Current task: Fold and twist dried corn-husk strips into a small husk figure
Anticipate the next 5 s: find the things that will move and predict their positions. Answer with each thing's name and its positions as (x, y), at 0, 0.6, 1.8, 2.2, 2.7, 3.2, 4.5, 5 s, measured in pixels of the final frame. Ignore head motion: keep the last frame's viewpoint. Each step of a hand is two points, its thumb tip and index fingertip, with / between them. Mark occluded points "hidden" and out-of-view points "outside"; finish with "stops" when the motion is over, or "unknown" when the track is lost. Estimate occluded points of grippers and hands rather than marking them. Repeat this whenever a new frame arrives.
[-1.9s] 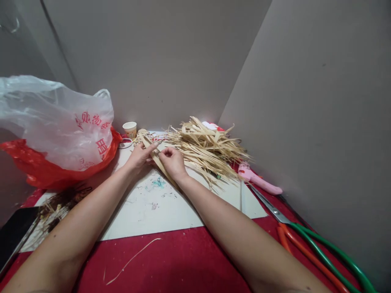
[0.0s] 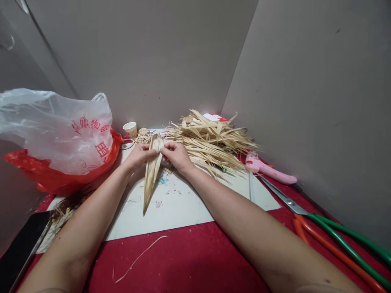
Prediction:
wide pointed corn husk: (152, 171) (153, 169) (142, 161) (154, 164) (154, 165) (158, 162) (145, 152) (155, 159)
left hand: (161, 152)/(160, 152) (159, 150)/(158, 151) (149, 141)/(147, 142) (160, 150)/(159, 148) (160, 152)/(157, 150) (160, 153)/(158, 152) (143, 144)/(142, 143) (156, 148)/(156, 143)

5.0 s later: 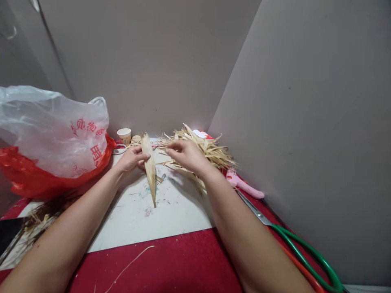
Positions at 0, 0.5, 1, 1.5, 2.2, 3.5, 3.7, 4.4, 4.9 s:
wide pointed corn husk: (150, 167) (152, 174) (158, 173) (137, 157) (155, 173) (145, 159) (151, 161) (158, 172) (158, 176)
left hand: (152, 157)/(151, 152) (154, 167)/(156, 161) (155, 164)/(157, 154) (139, 151)/(134, 150) (155, 162)/(152, 161) (144, 153)/(141, 153) (149, 159)/(148, 156) (155, 167)/(157, 162) (154, 171)/(156, 159)
right hand: (167, 151)/(167, 152) (154, 165)/(158, 167) (163, 160)/(166, 161) (220, 111)/(228, 115) (152, 161)/(155, 164) (205, 133)/(208, 133) (179, 147)/(179, 147) (155, 166)/(158, 171) (155, 169)/(158, 174)

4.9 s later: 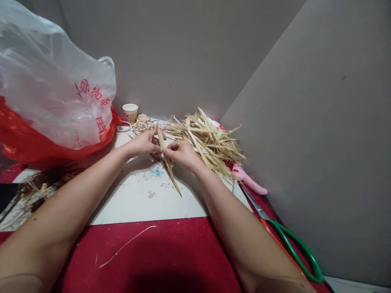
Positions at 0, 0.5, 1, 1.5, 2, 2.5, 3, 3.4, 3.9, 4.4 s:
wide pointed corn husk: (166, 158) (186, 138) (225, 123) (190, 127) hidden hidden hidden hidden hidden hidden
narrow folded corn husk: (157, 156) (157, 156) (157, 156) (157, 156) (143, 151) (170, 141) (158, 120) (159, 143) (143, 151) (144, 153)
left hand: (162, 152)/(166, 140) (156, 143)/(156, 131) (155, 135)/(150, 132) (159, 132)/(157, 127) (131, 121)/(129, 118) (161, 144)/(167, 144) (151, 133)/(150, 138) (161, 143)/(162, 144) (151, 127)/(147, 126) (147, 129)/(141, 129)
right hand: (163, 150)/(164, 157) (183, 127)/(186, 131) (230, 116)/(231, 117) (195, 132)/(191, 134) (155, 157)/(155, 159) (169, 141)/(172, 142) (181, 131)/(180, 138) (171, 134)/(171, 143) (141, 159)/(146, 165) (149, 147)/(155, 154)

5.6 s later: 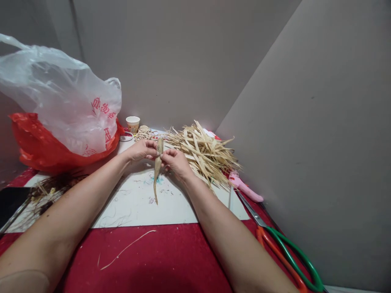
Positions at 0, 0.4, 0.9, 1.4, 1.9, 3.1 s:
narrow folded corn husk: (158, 165) (159, 161) (152, 157) (159, 163) (161, 163) (150, 151)
left hand: (160, 156)/(160, 152) (159, 150)/(156, 145) (150, 145)/(144, 143) (163, 152)/(159, 149) (161, 155)/(160, 150) (149, 144)/(142, 142)
right hand: (160, 156)/(163, 158) (166, 153)/(169, 153) (212, 116)/(211, 123) (158, 155)/(161, 158) (160, 156)/(164, 160) (228, 114)/(233, 122)

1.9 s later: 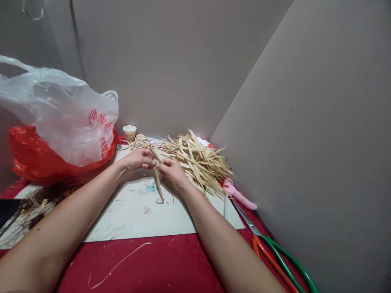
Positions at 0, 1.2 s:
narrow folded corn husk: (157, 173) (146, 160)
left hand: (157, 165)/(156, 159) (145, 153)/(139, 151)
right hand: (155, 165)/(159, 169) (217, 128)/(222, 134)

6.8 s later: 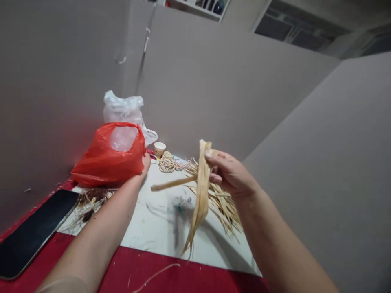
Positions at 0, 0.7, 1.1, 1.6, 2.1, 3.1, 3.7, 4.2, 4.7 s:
broad corn husk with frayed tip: (201, 194) (172, 214) (179, 209) (186, 195) (165, 177) (168, 184) stops
long slender corn husk: (173, 183) (165, 225) (165, 225) (165, 225) (167, 221) (186, 189) (182, 192) (182, 195) (181, 192)
left hand: (146, 152)/(145, 149) (162, 162)/(164, 160) (170, 166)/(169, 166) (182, 165)/(179, 168) (169, 161)/(171, 161) (186, 170)/(178, 169) (188, 175)/(180, 173) (189, 179)/(182, 176) (190, 179)/(183, 175)
right hand: (199, 157)/(205, 165) (177, 186)/(181, 192) (179, 188)/(180, 190) (191, 178)/(191, 179) (176, 203)/(177, 202) (189, 179)/(187, 181) (187, 178)/(186, 180) (188, 180)/(187, 181) (190, 179)/(191, 181)

